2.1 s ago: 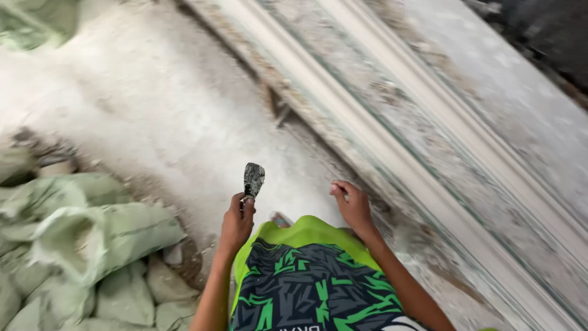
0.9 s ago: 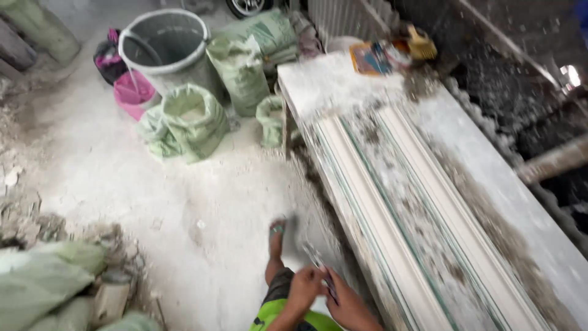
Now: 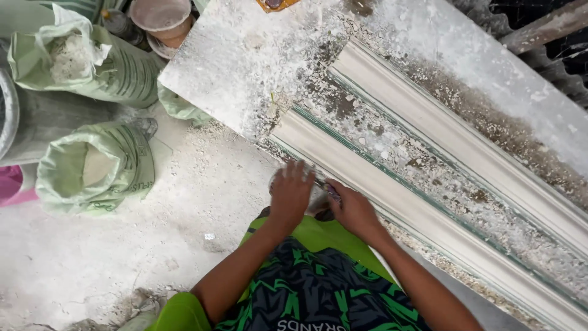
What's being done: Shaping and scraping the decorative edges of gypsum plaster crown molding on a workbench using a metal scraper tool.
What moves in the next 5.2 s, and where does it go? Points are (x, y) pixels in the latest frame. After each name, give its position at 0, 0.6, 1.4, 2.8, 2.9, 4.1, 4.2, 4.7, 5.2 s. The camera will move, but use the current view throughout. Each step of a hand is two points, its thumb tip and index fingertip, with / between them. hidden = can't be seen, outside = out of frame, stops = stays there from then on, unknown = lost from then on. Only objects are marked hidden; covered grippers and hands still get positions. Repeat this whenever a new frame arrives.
metal scraper with purple and yellow handle: (322, 185) (312, 179) (292, 170) (265, 162) (225, 124) (208, 112) (234, 118) (263, 135) (305, 156)
left hand: (302, 190)/(309, 169) (298, 175)/(297, 166) (280, 170)/(281, 155) (257, 171)/(270, 177) (223, 135)/(230, 141) (204, 119)/(211, 118) (218, 129)/(226, 117) (239, 133)/(257, 130) (282, 147)/(304, 152)
right hand: (329, 199)/(328, 177) (320, 193)/(318, 173) (302, 184)/(301, 164) (291, 206)/(286, 209) (305, 223)/(301, 221) (308, 213)/(314, 210) (311, 216)/(326, 218) (336, 197)/(361, 209) (339, 189)/(365, 203)

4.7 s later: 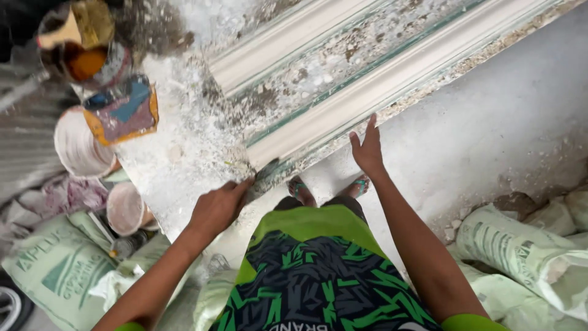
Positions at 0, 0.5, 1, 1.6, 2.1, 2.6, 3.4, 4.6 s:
metal scraper with purple and yellow handle: (258, 176) (296, 147) (355, 107) (303, 152) (293, 143) (342, 107) (386, 130) (362, 162)
left hand: (246, 197)/(252, 179) (277, 164)/(291, 145) (341, 116)/(347, 106) (287, 165)/(296, 150) (285, 151)/(279, 146) (330, 115)/(331, 108) (372, 127)/(372, 126) (378, 176)/(362, 172)
right hand: (351, 133)/(375, 115) (345, 127)/(371, 109) (347, 126)/(373, 109) (348, 122)/(374, 119) (339, 123)/(364, 119) (349, 133)/(366, 123) (421, 129)/(415, 132) (400, 134)/(412, 136)

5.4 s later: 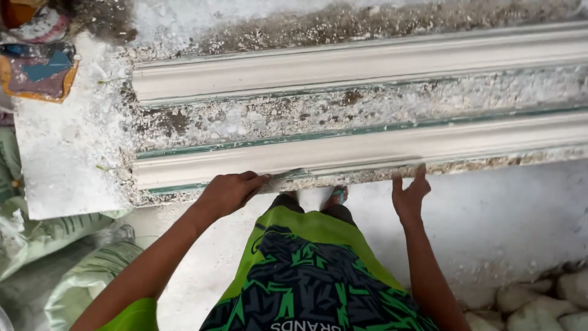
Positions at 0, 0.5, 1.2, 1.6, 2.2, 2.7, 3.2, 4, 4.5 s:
metal scraper with purple and yellow handle: (273, 179) (271, 162) (311, 152) (294, 162) (383, 156) (336, 153) (372, 154) (514, 140) (458, 148)
left hand: (257, 191)/(268, 178) (252, 170)/(270, 159) (291, 157)/(308, 148) (272, 164)/(290, 153) (363, 162)/(371, 151) (322, 156)/(333, 149) (353, 155)/(370, 145) (499, 147)/(490, 143) (439, 159)/(454, 144)
right hand: (395, 177)/(424, 166) (386, 159)/(422, 157) (377, 157)/(412, 154) (377, 158)/(405, 168) (380, 164)/(391, 163) (368, 159)/(391, 163) (398, 193)/(406, 187) (466, 185)/(473, 180) (485, 187)/(493, 182)

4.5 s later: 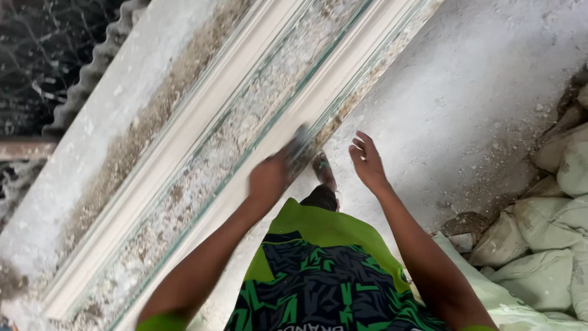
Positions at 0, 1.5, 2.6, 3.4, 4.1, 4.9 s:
metal scraper with purple and yellow handle: (292, 150) (419, 59) (399, 103) (493, 11) (507, 4) outside
left hand: (286, 174)/(287, 149) (409, 75)/(402, 64) (386, 145)/(393, 113) (475, 42)/(482, 20) (509, 16)/(494, 6) outside
right hand: (351, 148)/(358, 133) (466, 35)/(486, 7) (465, 24)/(483, 1) (476, 37)/(490, 9) outside outside

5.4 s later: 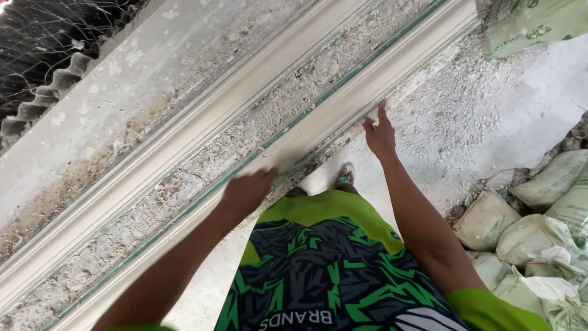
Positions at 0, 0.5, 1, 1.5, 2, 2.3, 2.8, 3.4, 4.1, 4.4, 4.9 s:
metal scraper with purple and yellow handle: (285, 171) (311, 164) (317, 163) (325, 155) (328, 152) (319, 158) (330, 148) (320, 146) (334, 140) (384, 101) (369, 120)
left hand: (263, 185)/(275, 168) (296, 187)/(301, 166) (297, 186)/(304, 167) (304, 176)/(313, 156) (308, 173)/(315, 155) (299, 182)/(308, 162) (309, 170)/(316, 152) (312, 157)/(315, 146) (327, 152)/(328, 140) (374, 115)/(374, 106) (345, 143)/(358, 124)
right hand: (362, 119)/(384, 99) (360, 117)/(383, 96) (360, 121)/(383, 100) (357, 122)/(379, 100) (355, 125)/(377, 104) (352, 126)/(372, 105) (354, 133)/(369, 108) (347, 136)/(368, 113) (353, 136)/(370, 115) (357, 140)/(367, 125) (357, 134)/(369, 120)

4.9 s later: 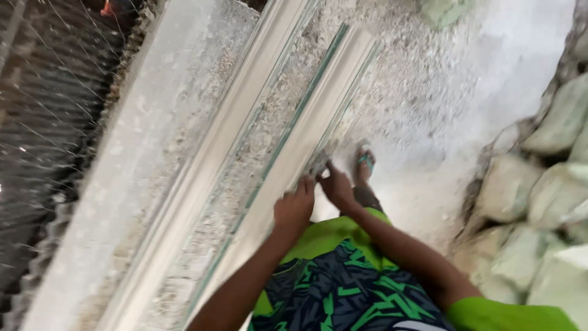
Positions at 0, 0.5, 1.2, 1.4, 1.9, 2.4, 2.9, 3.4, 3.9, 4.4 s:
metal scraper with purple and yellow handle: (316, 169) (259, 213) (269, 204) (264, 213) (264, 222) (302, 179) (340, 122) (343, 122) (347, 117) (345, 116)
left hand: (303, 198)/(307, 177) (254, 232)/(249, 213) (264, 225)/(262, 208) (260, 230)/(258, 216) (253, 246)/(253, 225) (294, 207)/(294, 186) (335, 140)/(333, 128) (343, 141)/(339, 133) (340, 135)/(338, 128) (344, 134)/(340, 128)
right hand: (318, 177)/(325, 159) (347, 117)/(347, 115) (349, 107)/(345, 102) (347, 107)/(346, 101) (349, 100)/(349, 95) (354, 96)/(352, 95) (364, 93)/(351, 94) (371, 104)/(351, 108) (377, 103)/(346, 111) (376, 108)/(350, 119)

